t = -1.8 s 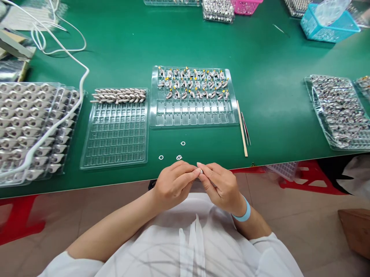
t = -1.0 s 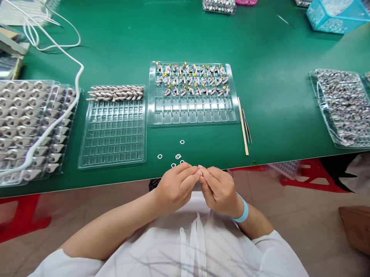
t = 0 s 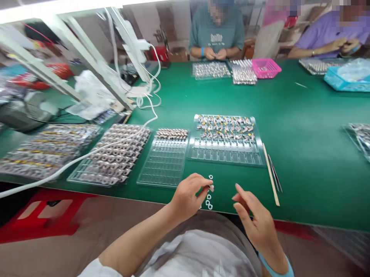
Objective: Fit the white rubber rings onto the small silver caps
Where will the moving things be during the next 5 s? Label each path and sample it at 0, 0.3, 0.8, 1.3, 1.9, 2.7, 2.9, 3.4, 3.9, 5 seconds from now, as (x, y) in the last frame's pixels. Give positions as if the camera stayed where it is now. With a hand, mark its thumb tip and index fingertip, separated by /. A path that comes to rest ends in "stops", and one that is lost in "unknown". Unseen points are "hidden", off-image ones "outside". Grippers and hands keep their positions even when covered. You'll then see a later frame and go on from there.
silver earbud-shaped shell: (212, 187) (171, 142) (154, 136) (156, 139) stops
silver shell with yellow tab: (203, 135) (203, 135) (203, 135) (203, 135) (203, 135) (207, 132) (223, 163) (237, 202) (237, 207) (232, 206)
left hand: (206, 184)/(213, 184) (173, 144)/(173, 142) (157, 135)/(154, 136) (156, 140)/(153, 138) (162, 138)/(160, 137) (208, 133)/(206, 136) (221, 163)/(220, 164) (227, 201)/(236, 200) (227, 205)/(233, 205) (224, 206)/(226, 209)
right hand: (238, 205)/(236, 186) (235, 197)/(231, 187) (234, 199)/(228, 189) (235, 201)/(229, 192) (235, 201)/(228, 192) (234, 201)/(227, 192) (245, 198)/(243, 183) (234, 208)/(231, 194) (233, 208)/(233, 206) (233, 207)/(233, 211)

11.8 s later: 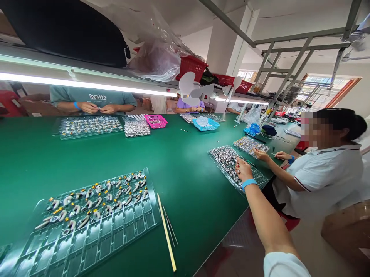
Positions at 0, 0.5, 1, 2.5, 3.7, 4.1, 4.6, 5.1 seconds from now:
handful of small silver caps: hidden (215, 206) hidden outside outside stops
right hand: (235, 158)/(235, 158) (208, 188)/(211, 197) outside outside outside outside outside outside

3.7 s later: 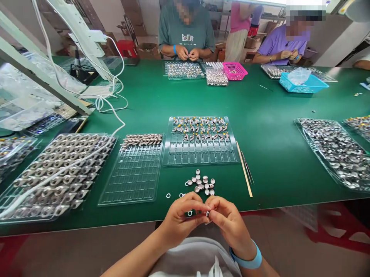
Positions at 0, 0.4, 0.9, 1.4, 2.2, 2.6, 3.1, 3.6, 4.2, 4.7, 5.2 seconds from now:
silver shell with yellow tab: (207, 213) (218, 212) (211, 215) (208, 202) (208, 197) stops
small round silver cap: (190, 182) (190, 182) (189, 183) (195, 186) (207, 194) (207, 193) hidden hidden (211, 197) stops
left hand: (208, 220)/(210, 211) (185, 191)/(188, 183) (189, 184)/(191, 182) (205, 197)/(208, 194) (206, 200)/(211, 196) (206, 199)/(210, 196) (206, 200)/(212, 197) (206, 200)/(210, 197) (208, 199)/(209, 196) (209, 200)/(209, 199) (206, 199)/(211, 195)
right hand: (210, 211)/(209, 213) (221, 207)/(221, 216) (214, 211)/(215, 220) (213, 208)/(210, 208) (214, 199)/(214, 205) (213, 198)/(215, 205) (212, 198)/(215, 205) (209, 196)/(211, 197) (211, 201)/(211, 187) (211, 207)/(209, 190) (212, 198)/(209, 194)

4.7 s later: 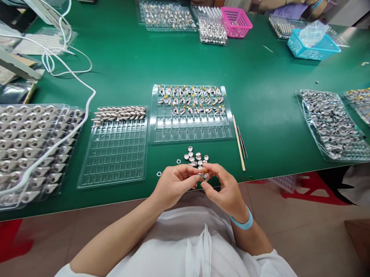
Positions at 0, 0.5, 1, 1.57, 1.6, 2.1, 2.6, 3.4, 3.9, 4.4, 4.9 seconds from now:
small round silver cap: (206, 176) (206, 173) hidden hidden hidden (205, 172) (204, 177) (204, 176) (208, 177) (206, 189) (204, 186)
left hand: (203, 178)/(203, 176) (200, 176)/(205, 172) (198, 175)/(205, 171) (199, 175)/(202, 172) (198, 174)/(201, 171) (202, 173)/(203, 168) (201, 176)/(198, 176) (201, 177)/(201, 178) (203, 181)/(206, 173) (204, 185)/(207, 176) (202, 183)/(202, 179)
right hand: (205, 184)/(203, 168) (206, 175)/(203, 171) (206, 173)/(199, 171) (203, 174)/(200, 171) (203, 175)/(200, 169) (205, 177)/(202, 173) (206, 180)/(202, 177) (206, 180)/(203, 174) (210, 180)/(206, 175) (208, 181)/(208, 176) (214, 178)/(209, 169)

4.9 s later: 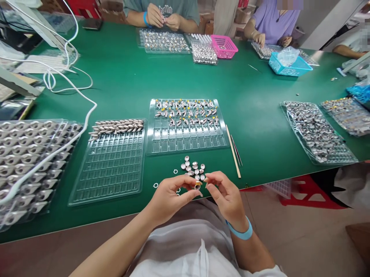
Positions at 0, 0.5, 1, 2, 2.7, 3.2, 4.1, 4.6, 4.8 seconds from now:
left hand: (199, 191)/(199, 187) (199, 190)/(203, 185) (198, 187)/(201, 184) (200, 187)/(201, 181) (200, 184)/(202, 180) (199, 186)/(203, 180) (198, 191)/(204, 186) stops
right hand: (210, 186)/(206, 176) (204, 189)/(201, 182) (204, 192)/(202, 188) (206, 189)/(202, 186) (206, 188)/(201, 186) (207, 187)/(201, 184) (204, 188)/(204, 187) stops

